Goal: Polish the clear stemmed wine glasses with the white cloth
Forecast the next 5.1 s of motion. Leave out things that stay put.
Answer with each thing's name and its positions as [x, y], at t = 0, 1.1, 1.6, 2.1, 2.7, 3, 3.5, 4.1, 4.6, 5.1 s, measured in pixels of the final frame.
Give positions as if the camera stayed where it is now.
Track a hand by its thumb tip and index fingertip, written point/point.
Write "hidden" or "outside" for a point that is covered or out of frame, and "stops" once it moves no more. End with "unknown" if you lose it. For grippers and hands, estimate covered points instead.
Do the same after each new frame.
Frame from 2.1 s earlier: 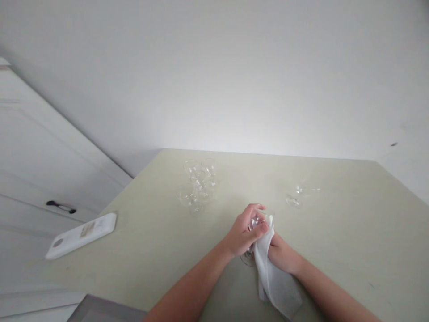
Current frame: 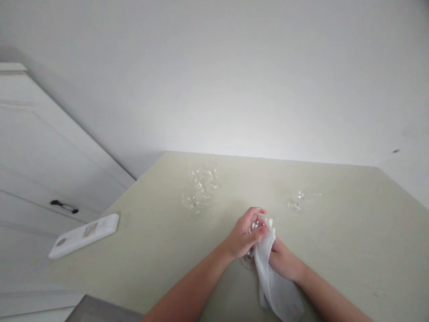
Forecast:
left hand: [268, 230]/[267, 215] [269, 230]/[267, 216] [261, 222]/[266, 214] [261, 221]/[265, 214] [261, 221]/[266, 214] [262, 222]/[266, 214] [272, 233]/[267, 215] [274, 237]/[268, 216] stops

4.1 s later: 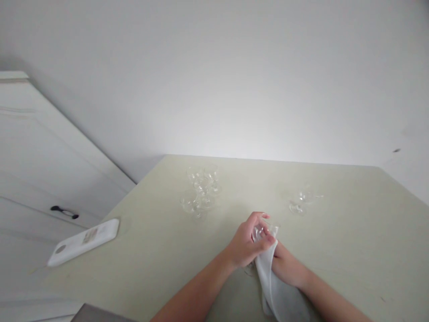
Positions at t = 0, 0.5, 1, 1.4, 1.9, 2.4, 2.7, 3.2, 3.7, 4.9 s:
clear stemmed wine glass: [259, 236] [259, 236] [259, 236] [264, 240] [266, 242] [269, 255] [268, 247] [267, 246] [266, 244] [269, 250]
left hand: [276, 241]/[270, 219] [275, 239]/[270, 218] [276, 242]/[270, 220] [281, 253]/[273, 222] [283, 257]/[274, 223] [292, 274]/[282, 231] [287, 265]/[276, 224] [285, 264]/[274, 224] [283, 263]/[273, 224] [290, 271]/[277, 227]
right hand: [256, 252]/[245, 243] [257, 252]/[246, 244] [254, 251]/[245, 242] [257, 252]/[247, 251] [257, 252]/[247, 252] unknown

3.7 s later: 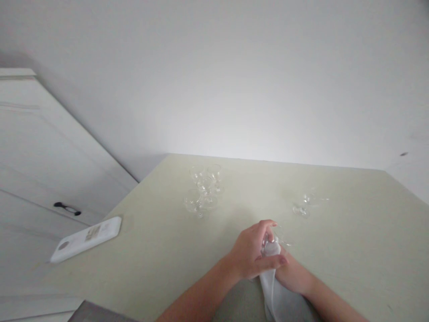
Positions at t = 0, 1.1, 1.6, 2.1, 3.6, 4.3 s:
clear stemmed wine glass: [270, 246] [273, 253] [283, 267] [264, 238] [268, 232] [264, 230]
white cloth: [280, 291] [279, 293] [279, 286] [279, 280] [284, 268] [278, 262]
left hand: [288, 266]/[277, 226] [296, 275]/[282, 229] [307, 297]/[290, 240] [280, 248]/[265, 220] [261, 229]/[258, 233] [251, 214]/[253, 227]

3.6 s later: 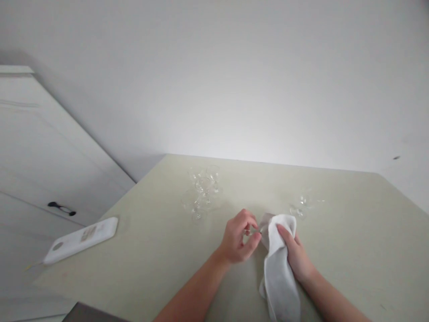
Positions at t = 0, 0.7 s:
left hand: [258, 230]/[255, 234] [248, 215]/[250, 228]

